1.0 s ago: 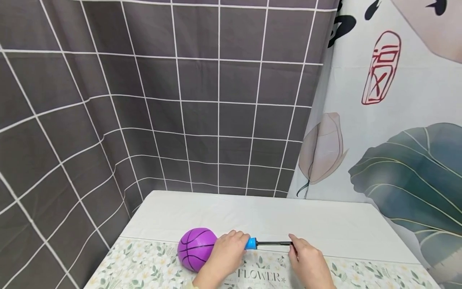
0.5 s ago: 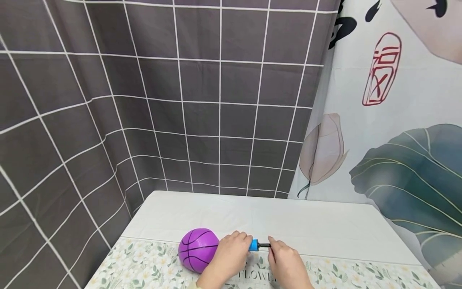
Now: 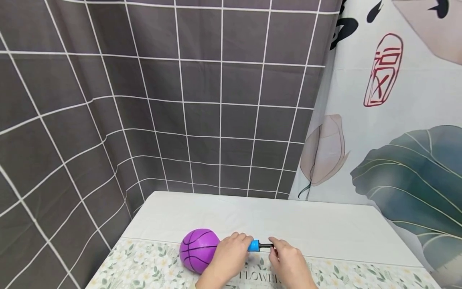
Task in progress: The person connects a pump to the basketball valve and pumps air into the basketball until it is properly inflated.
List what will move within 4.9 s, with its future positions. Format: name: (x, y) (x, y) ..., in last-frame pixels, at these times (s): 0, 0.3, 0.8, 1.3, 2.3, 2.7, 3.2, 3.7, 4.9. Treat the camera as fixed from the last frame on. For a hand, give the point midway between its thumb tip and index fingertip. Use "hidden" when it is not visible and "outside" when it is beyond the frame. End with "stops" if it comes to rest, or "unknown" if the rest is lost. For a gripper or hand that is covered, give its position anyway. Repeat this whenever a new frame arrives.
right hand: (274, 245) (294, 243) (294, 244) (269, 247) (296, 246) (275, 249) (268, 245) (297, 244) (277, 244)

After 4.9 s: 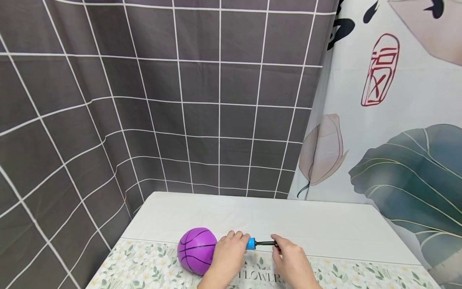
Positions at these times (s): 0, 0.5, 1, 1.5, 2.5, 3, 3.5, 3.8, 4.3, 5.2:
right hand: (276, 244) (297, 242) (276, 244) (265, 245) (285, 247) (264, 248) (289, 246) (294, 248) (272, 249) (293, 246)

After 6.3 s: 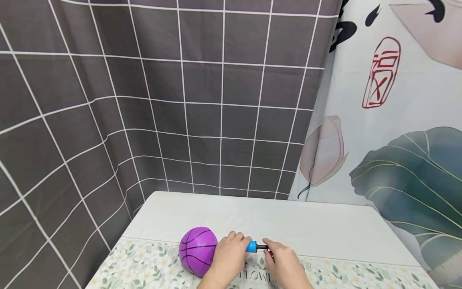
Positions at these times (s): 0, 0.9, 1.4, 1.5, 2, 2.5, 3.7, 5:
right hand: (267, 247) (288, 248) (265, 248) (265, 248) (292, 245) (285, 247) (295, 248) (285, 249)

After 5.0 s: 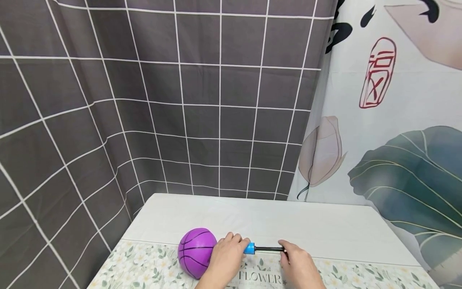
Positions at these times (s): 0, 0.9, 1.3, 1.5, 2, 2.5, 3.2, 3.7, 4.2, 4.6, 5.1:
right hand: (284, 249) (273, 252) (267, 253) (277, 253) (296, 249) (272, 252) (285, 252) (292, 252) (266, 253) (275, 254) (295, 253)

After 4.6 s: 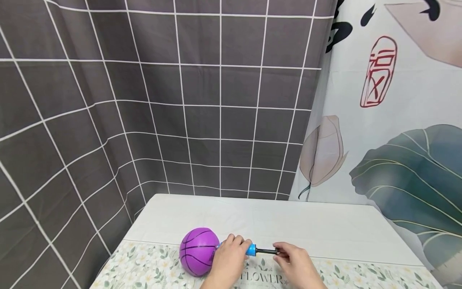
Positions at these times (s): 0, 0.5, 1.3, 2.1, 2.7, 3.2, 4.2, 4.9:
right hand: (277, 254) (297, 253) (266, 256) (296, 256) (268, 253) (282, 253) (274, 250) (285, 252)

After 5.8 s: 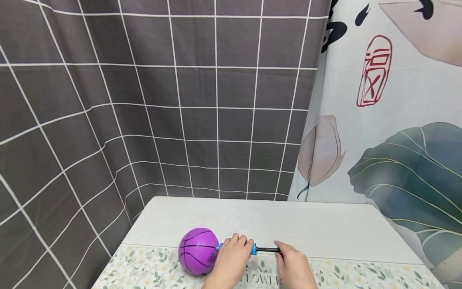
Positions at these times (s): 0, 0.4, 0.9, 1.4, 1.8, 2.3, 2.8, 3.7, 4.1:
right hand: (279, 251) (266, 254) (293, 250) (291, 250) (271, 250) (277, 253) (295, 253) (267, 252) (287, 253)

